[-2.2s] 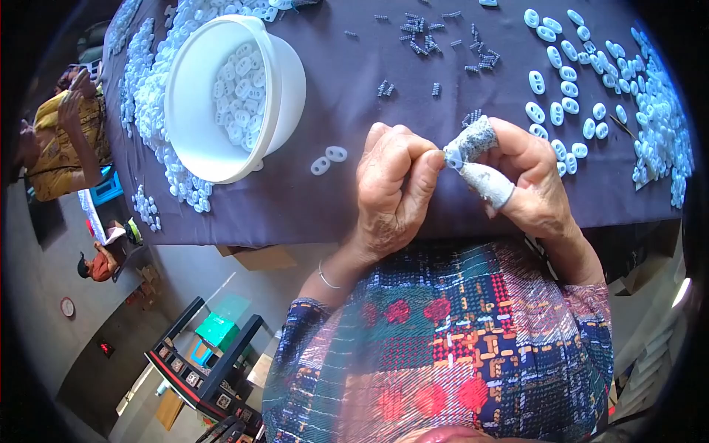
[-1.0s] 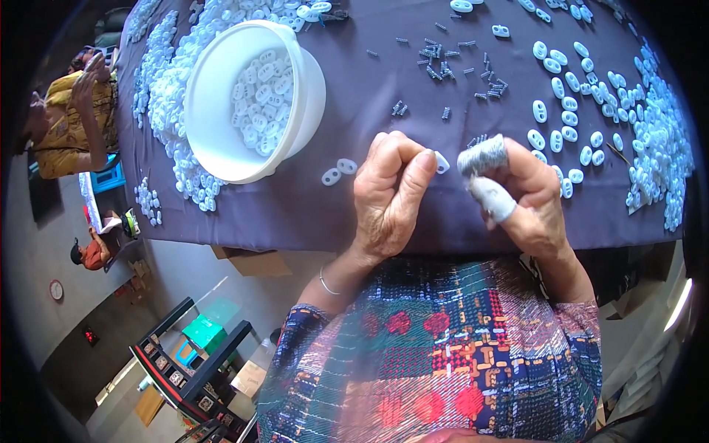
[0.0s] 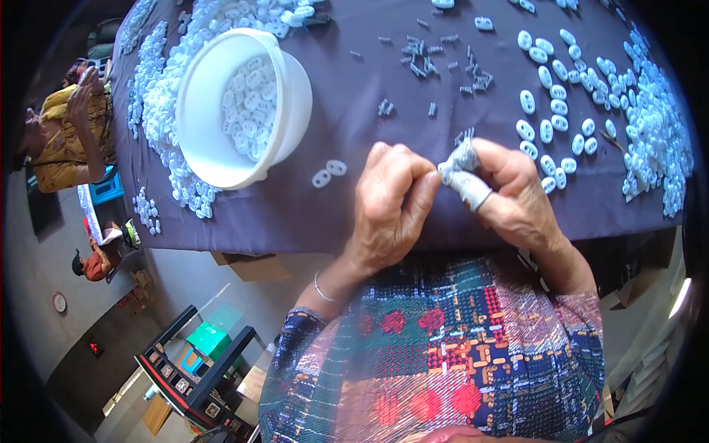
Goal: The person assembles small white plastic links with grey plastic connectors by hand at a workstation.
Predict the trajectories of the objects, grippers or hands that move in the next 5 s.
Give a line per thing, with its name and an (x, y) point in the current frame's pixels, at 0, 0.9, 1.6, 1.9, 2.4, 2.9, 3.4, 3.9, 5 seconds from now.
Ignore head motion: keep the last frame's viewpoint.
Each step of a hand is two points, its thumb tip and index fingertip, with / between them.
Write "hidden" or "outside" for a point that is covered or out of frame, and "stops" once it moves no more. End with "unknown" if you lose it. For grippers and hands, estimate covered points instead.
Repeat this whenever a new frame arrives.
white two-hole plastic insert: (444, 173) (469, 168) (599, 147) (594, 150) (517, 168) (477, 188) (446, 191) (440, 192) (430, 194)
white oval plastic link: (526, 131) (526, 131) (528, 134) (524, 140) (408, 181) (412, 184) (423, 195) stops
small grey spring: hidden (460, 168) (480, 167) (490, 167) (506, 166) (465, 188) (436, 194) (433, 196) hidden
left hand: (434, 177)/(428, 177) (354, 176)/(340, 171) (511, 135)/(514, 125) (507, 140)/(508, 128) (404, 181)/(397, 160) (412, 189)/(403, 176) (415, 197)/(411, 178) (419, 200)/(413, 182) (419, 197)/(412, 185)
right hand: (452, 179)/(453, 180) (477, 175)/(471, 169) (622, 183)/(609, 137) (611, 177)/(602, 146) (532, 183)/(525, 153) (485, 199)/(483, 186) (460, 203)/(459, 189) (458, 204)/(458, 194) (446, 203)/(450, 196)

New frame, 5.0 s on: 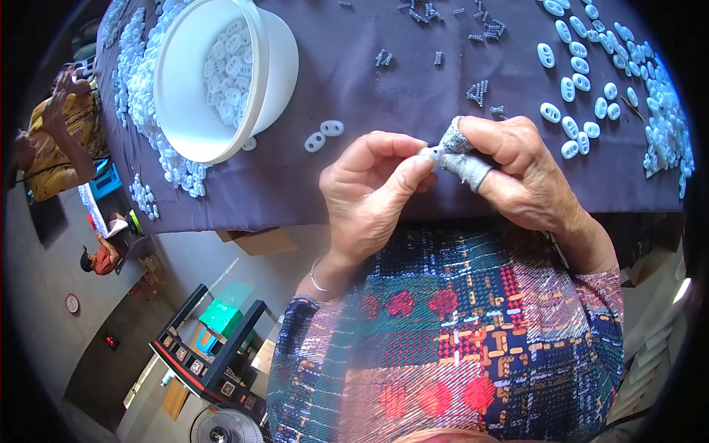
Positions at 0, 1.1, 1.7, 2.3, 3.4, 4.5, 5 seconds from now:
white oval plastic link: (429, 156) (433, 145) (436, 145) (432, 152) (207, 156) hidden hidden
left hand: (427, 158)/(419, 144) (421, 146)/(414, 137) (423, 144)/(420, 138) (425, 152)/(424, 148) (209, 155)/(206, 150) (495, 163)/(494, 125) (502, 143)/(487, 94)
right hand: (458, 164)/(462, 156) (447, 176)/(452, 128) (442, 166)/(458, 151) (441, 170)/(451, 156) (544, 120)/(548, 96) (581, 110)/(552, 78) (557, 148)/(513, 102)

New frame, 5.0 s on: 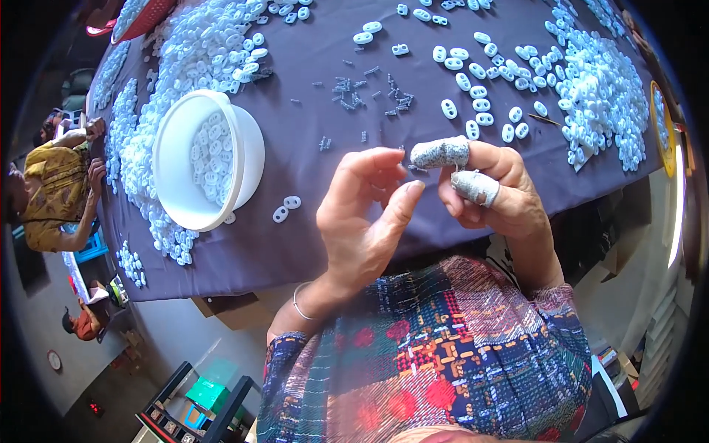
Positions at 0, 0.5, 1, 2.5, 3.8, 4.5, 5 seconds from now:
white two-hole plastic insert: hidden hidden hidden (406, 173) (380, 200) (387, 193) (379, 191)
left hand: (418, 189)/(399, 155) (439, 196)/(438, 181) (443, 219)/(459, 199) (392, 180)/(392, 167) (363, 186)/(387, 203) (376, 197)/(379, 192) (364, 196)/(366, 191)
right hand: (460, 178)/(423, 155) (442, 196)/(422, 152) (513, 112)/(504, 90) (419, 176)/(411, 153) (399, 199)/(392, 184) (403, 199)/(392, 187) (397, 198)/(392, 180)

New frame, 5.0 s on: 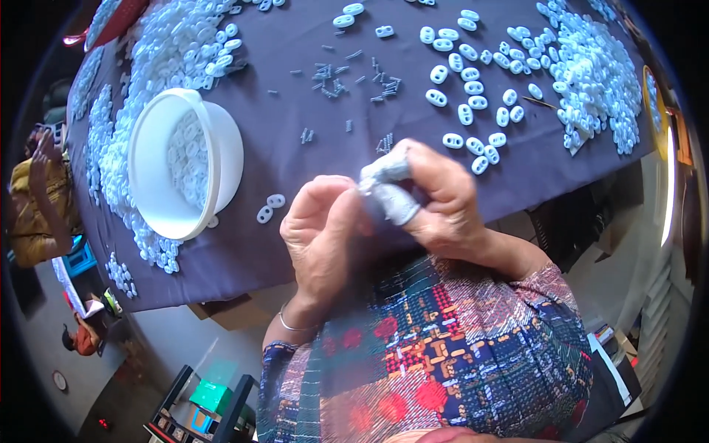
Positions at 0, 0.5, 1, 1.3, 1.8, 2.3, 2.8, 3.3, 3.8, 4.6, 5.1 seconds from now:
white two-hole plastic insert: (366, 185) (505, 148) (504, 149) (504, 144) (495, 147) (478, 155) (476, 156) (466, 162) (468, 163) (464, 166) (461, 167)
small grey spring: (348, 125) (348, 125) (348, 125) (348, 125) (348, 125) (348, 125) (348, 125) (348, 125) (348, 125) (337, 145) (329, 144)
small grey spring: (351, 125) (351, 125) (351, 125) (351, 125) (351, 125) (351, 125) (351, 125) (351, 125) (351, 125) (339, 146) (331, 144)
left hand: (350, 192)/(351, 186) (445, 150)/(443, 131) (357, 62)/(348, 52) (371, 39)/(358, 32) (334, 120)/(332, 112) (359, 113)/(350, 106) (337, 157)/(334, 152) (332, 146)/(327, 138) (337, 136)/(331, 127) (320, 159)/(314, 150) (323, 148)/(319, 142)
right hand: (385, 191)/(379, 173) (511, 158)/(513, 141) (507, 160)/(513, 147) (507, 156)/(512, 141) (498, 160)/(506, 141) (483, 166)/(488, 146) (481, 167)/(486, 145) (469, 172)/(476, 151) (473, 173)/(478, 151) (471, 174)/(475, 152) (468, 178)/(473, 155)

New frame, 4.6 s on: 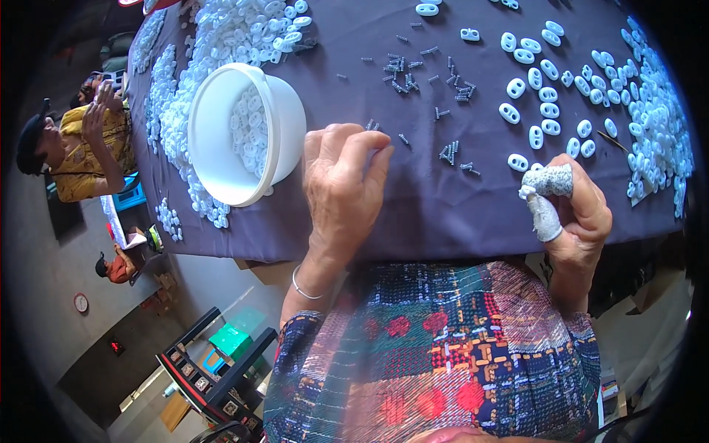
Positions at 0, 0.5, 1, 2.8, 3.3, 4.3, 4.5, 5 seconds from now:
white two-hole plastic insert: (525, 192) (522, 192) (521, 194) (485, 201) (450, 202) stops
small grey spring: (403, 140) (395, 137) (401, 134) (411, 144) (419, 166) (411, 158) (419, 164) (421, 163)
small grey spring: (405, 141) (397, 137) (404, 135) (416, 144) (426, 166) (418, 158) (426, 164) (426, 163)
left hand: (384, 150)/(379, 141) (388, 139)/(385, 133) (393, 140)/(392, 134) (406, 149)/(396, 123) (412, 170)/(400, 140) (411, 165)/(400, 147) (414, 168)/(406, 151) (409, 168)/(403, 155)
right hand: (530, 203)/(539, 182) (526, 206)/(536, 184) (523, 207)/(533, 185) (496, 211)/(503, 195) (461, 188)/(459, 162) (429, 174)/(432, 160) stops

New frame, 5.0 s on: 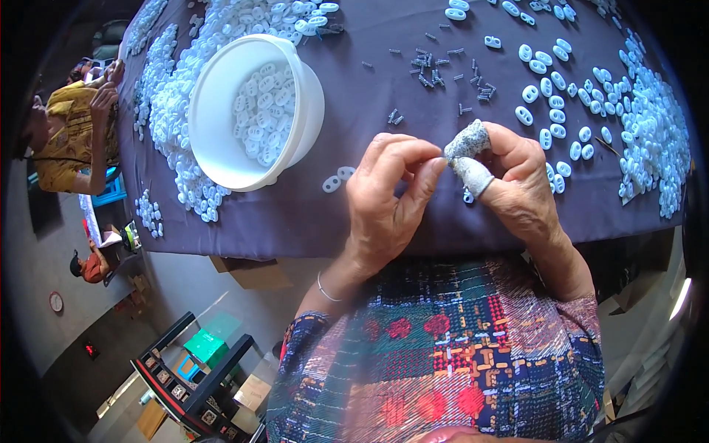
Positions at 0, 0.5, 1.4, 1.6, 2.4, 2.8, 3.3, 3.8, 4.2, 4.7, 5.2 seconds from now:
white two-hole plastic insert: (469, 195) (469, 195) (469, 195) (469, 195) (464, 201) (462, 192) (457, 211) (444, 195) (440, 190) (462, 191) (459, 193)
small grey spring: (444, 156) (420, 146) (425, 168) (430, 170) (425, 177) (423, 177) (423, 177) (423, 177) (423, 177) (423, 177) (435, 186)
left hand: (430, 161)/(429, 147) (418, 157)/(411, 162) (424, 177)/(420, 177) (423, 177)/(421, 176) (423, 183)/(415, 177) (425, 197)/(418, 192) (444, 211)/(440, 200) (441, 201)/(437, 187) (434, 197)/(430, 183) (393, 183)/(386, 172) (426, 191)/(421, 184)
right hand: (456, 168)/(456, 159) (463, 169)/(458, 151) (484, 147)/(472, 125) (498, 159)/(493, 133) (476, 201)/(481, 182) (480, 197)/(478, 176) (479, 209)/(475, 196) (458, 199)/(454, 176) (456, 196)/(449, 181) (475, 191)/(475, 182) (471, 197)/(469, 190)

